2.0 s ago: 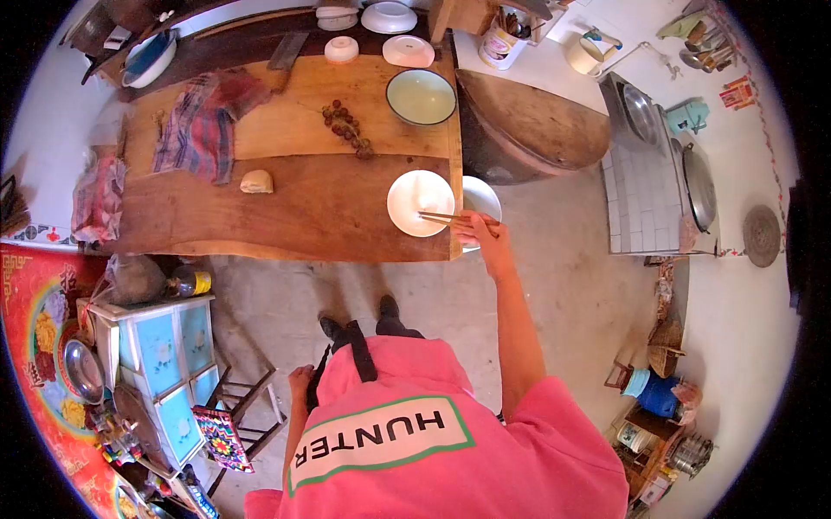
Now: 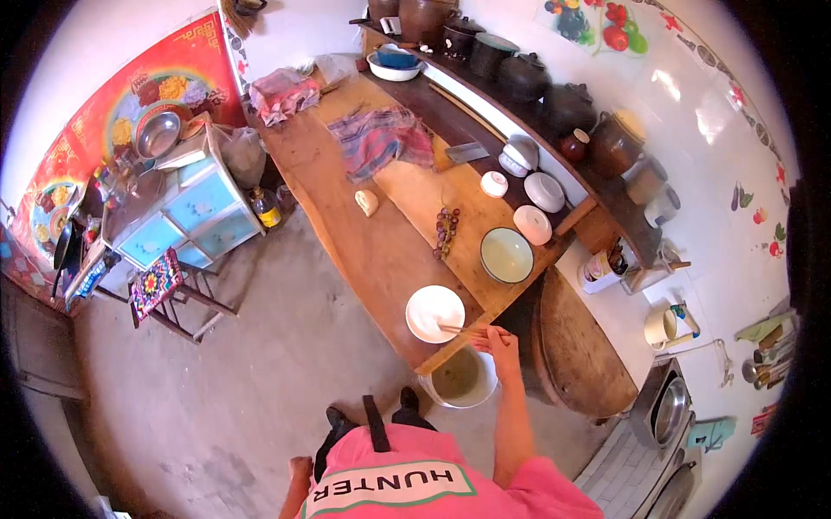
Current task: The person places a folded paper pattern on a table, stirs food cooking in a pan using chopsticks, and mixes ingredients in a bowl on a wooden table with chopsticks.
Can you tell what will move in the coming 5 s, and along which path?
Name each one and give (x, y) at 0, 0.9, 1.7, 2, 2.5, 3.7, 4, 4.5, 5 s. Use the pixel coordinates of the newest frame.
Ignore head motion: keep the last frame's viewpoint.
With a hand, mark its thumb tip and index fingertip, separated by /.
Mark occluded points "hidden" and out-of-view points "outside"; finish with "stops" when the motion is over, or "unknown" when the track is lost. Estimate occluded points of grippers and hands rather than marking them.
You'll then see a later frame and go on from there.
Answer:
pair of wooden chopsticks: (474, 333) (489, 314) (466, 315) (469, 313) (478, 320) (474, 322) (481, 326) (468, 320) (459, 324)
left hand: (309, 461)/(306, 463) (305, 447)/(304, 447) (304, 450)/(304, 452) (310, 446)/(308, 447) (306, 414)/(313, 411) outside outside outside outside
right hand: (493, 325)/(482, 327) (502, 307)/(491, 309) (483, 310)/(474, 310) (489, 305)/(478, 307) (494, 309)/(485, 313) (490, 316)/(482, 315) (494, 320)/(485, 322) (482, 315)/(474, 315) (464, 319)/(460, 318)

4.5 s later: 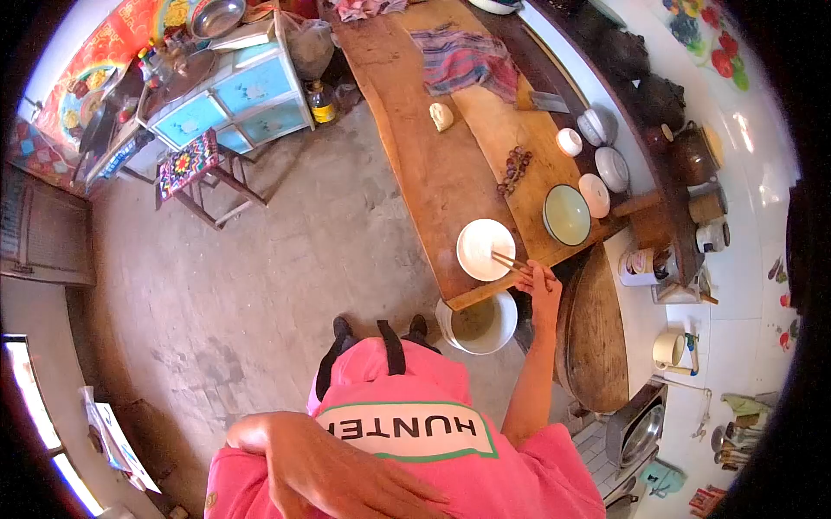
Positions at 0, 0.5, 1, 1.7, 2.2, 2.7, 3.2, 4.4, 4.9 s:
pair of wooden chopsticks: (523, 267) (514, 268) (546, 263) (482, 269) (546, 250) (519, 203) (467, 206) (518, 270) (528, 275)
left hand: outside outside (319, 512)/(412, 497) (378, 337)/(389, 323) (354, 327)/(362, 319) (364, 331)/(369, 324) (351, 332)/(358, 326) (316, 372)/(315, 373) (316, 360)/(317, 362)
right hand: (539, 267)/(530, 264) (521, 265)/(516, 262) (561, 261)/(552, 258) (482, 266)/(481, 259) (556, 235)/(551, 240) (525, 179)/(525, 183) (459, 202)/(465, 208) (535, 270)/(525, 268) (541, 269)/(532, 268)

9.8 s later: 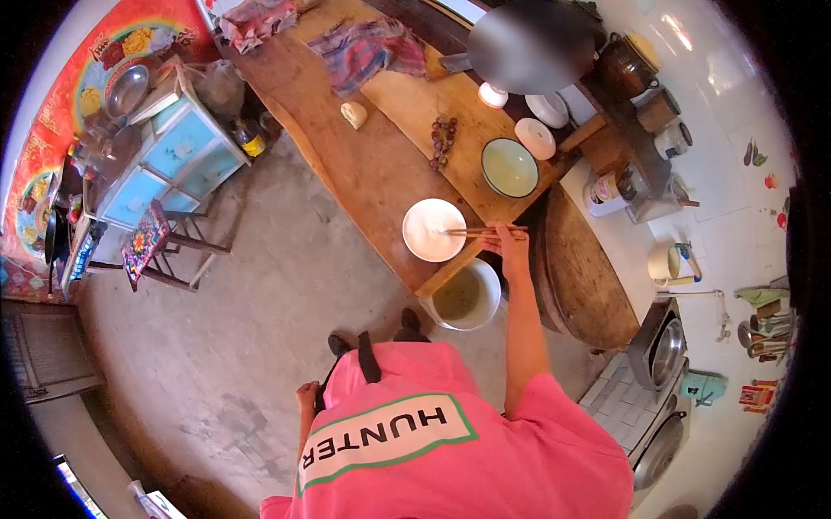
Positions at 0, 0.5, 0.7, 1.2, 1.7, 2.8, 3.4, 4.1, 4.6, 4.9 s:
pair of wooden chopsticks: (486, 232) (477, 226) (480, 233) (482, 227) (471, 234) (469, 230) (489, 227) stops
right hand: (498, 223)/(489, 225) (490, 218)/(481, 219) (492, 221)/(483, 224) (495, 220)/(485, 221) (485, 225)/(475, 228) (481, 221)/(472, 223) (497, 218)/(489, 221) stops

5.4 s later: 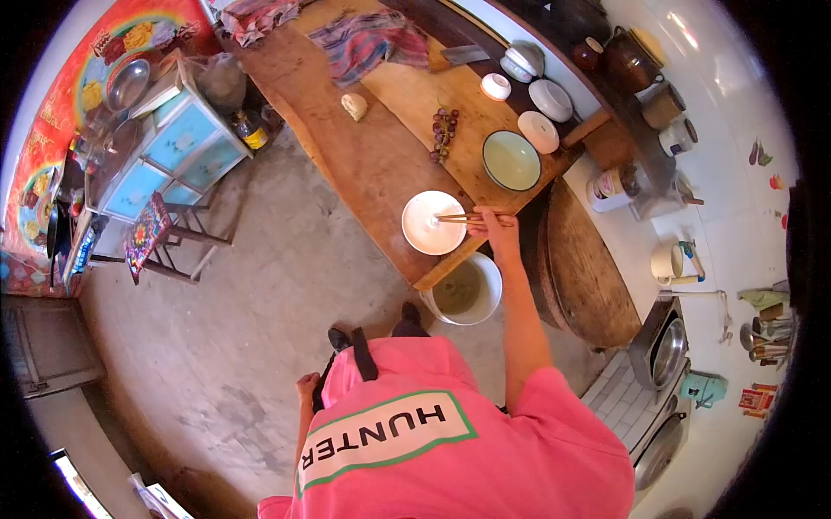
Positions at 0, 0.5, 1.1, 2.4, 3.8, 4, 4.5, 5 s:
pair of wooden chopsticks: (474, 218) (467, 223) (456, 208) (466, 226) (466, 223) (486, 221) (485, 217) (475, 217)
right hand: (486, 210)/(476, 213) (477, 213)/(469, 215) (461, 198)/(456, 201) (477, 221)/(469, 220) (479, 216)/(470, 218) (497, 211)/(489, 214) (495, 207)/(487, 209) (486, 208)/(479, 211)

